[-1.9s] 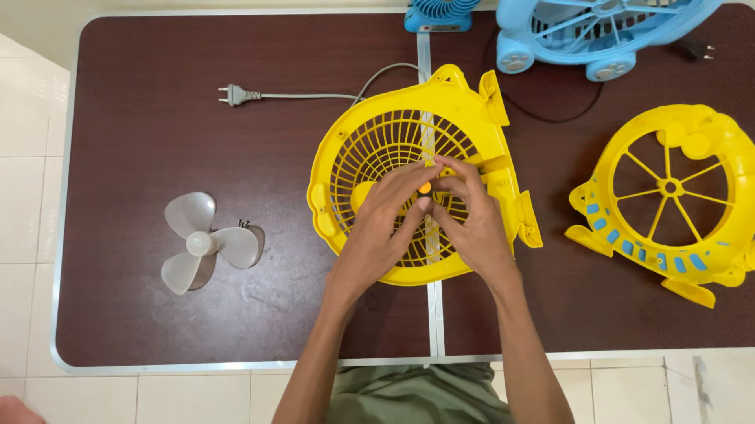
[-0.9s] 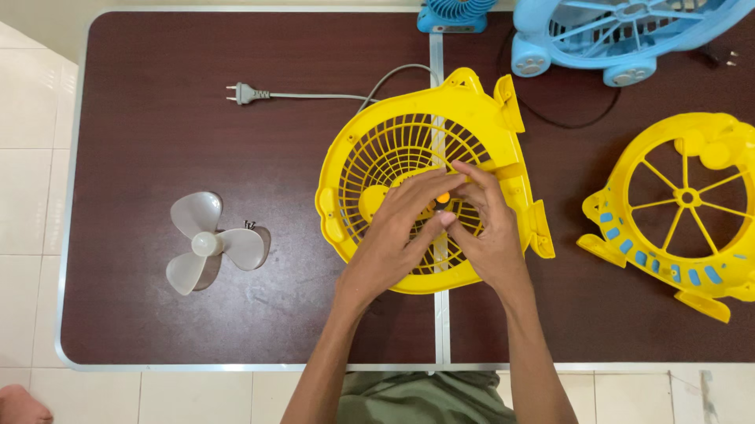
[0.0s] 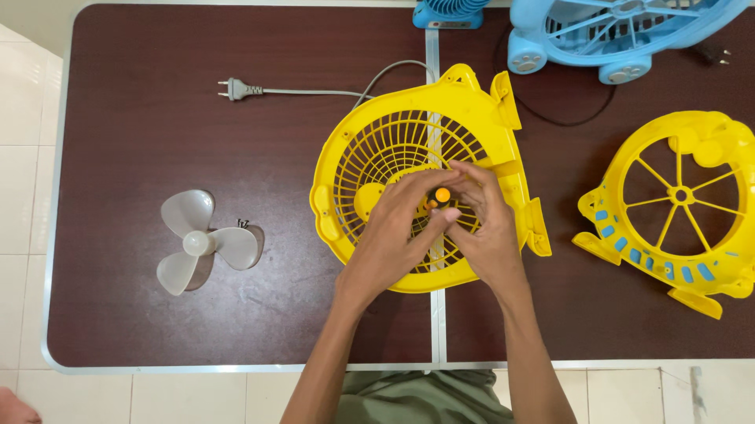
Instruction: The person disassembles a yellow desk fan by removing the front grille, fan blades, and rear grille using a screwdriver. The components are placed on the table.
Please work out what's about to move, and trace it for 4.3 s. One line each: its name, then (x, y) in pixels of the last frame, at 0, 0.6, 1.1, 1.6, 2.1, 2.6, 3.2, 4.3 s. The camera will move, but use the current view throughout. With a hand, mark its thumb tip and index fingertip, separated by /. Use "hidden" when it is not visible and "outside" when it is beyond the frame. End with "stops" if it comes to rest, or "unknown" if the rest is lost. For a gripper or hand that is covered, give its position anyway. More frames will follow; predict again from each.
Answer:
black and orange screwdriver: (441, 197) (442, 194) (447, 190) (452, 183) (460, 180) (458, 177) (320, 211) (229, 226)
yellow slotted motor cover: (412, 193) (412, 193) (412, 193) (419, 192) (421, 188) (404, 180) (255, 195) (210, 228)
left hand: (455, 219)/(450, 182) (448, 214)/(452, 177) (453, 205)/(436, 172) (419, 226)/(405, 159) (422, 222)/(408, 161) (405, 220)/(382, 150) (260, 213)/(248, 174) (201, 208)/(205, 197)
right hand: (432, 215)/(454, 165) (438, 213)/(457, 161) (437, 212)/(457, 162) (441, 201)/(464, 160) (447, 198)/(465, 165) (452, 192)/(452, 160) (298, 214)/(277, 170) (219, 219)/(198, 204)

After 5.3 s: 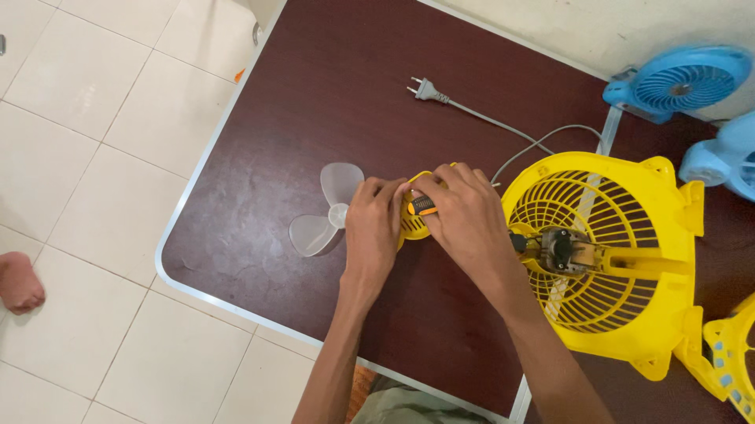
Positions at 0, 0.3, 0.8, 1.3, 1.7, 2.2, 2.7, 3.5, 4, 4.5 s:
black and orange screwdriver: (425, 205) (420, 201) (423, 200) (425, 196) (415, 197) (448, 205) (470, 175) (518, 156) (508, 162) (572, 152)
yellow slotted motor cover: (414, 212) (411, 214) (415, 214) (418, 211) (415, 214) (415, 195) (420, 187) (476, 176) (468, 180) (504, 158)
long metal screw: hidden hidden hidden hidden hidden hidden hidden (411, 188) (386, 192) (400, 199)
left hand: (405, 187)/(404, 179) (403, 190)/(403, 181) (408, 189)/(408, 180) (409, 187)/(410, 178) (398, 200)/(408, 181) (393, 181)/(395, 174) (397, 172)/(397, 163) (408, 192)/(410, 185) (385, 191)/(386, 183) (477, 198)/(465, 162)
right hand: (427, 209)/(418, 182) (424, 209)/(416, 182) (427, 206)/(419, 180) (425, 202)/(426, 182) (420, 204)/(416, 185) (442, 211)/(440, 193) (451, 177)/(469, 146) (510, 163)/(521, 132) (500, 166)/(511, 138) (548, 145)/(572, 125)

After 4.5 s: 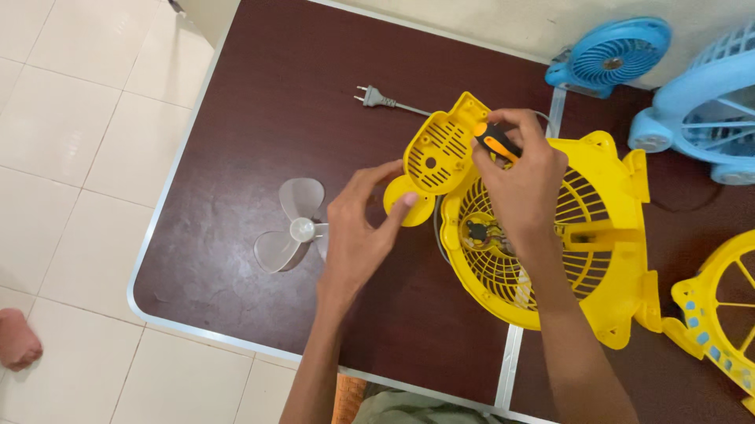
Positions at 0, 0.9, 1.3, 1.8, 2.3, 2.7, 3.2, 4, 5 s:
black and orange screwdriver: (498, 143) outside outside outside outside outside outside (618, 219) (597, 221)
yellow slotted motor cover: (438, 155) outside outside outside outside outside stops
left hand: (411, 196)/(397, 163) (749, 324)/outside outside outside outside outside (730, 277)/(737, 255) (533, 272)/(544, 210) (531, 274)/(541, 223)
right hand: (476, 139)/(493, 117) outside outside outside outside outside outside (600, 222)/(616, 200) (579, 223)/(598, 206)

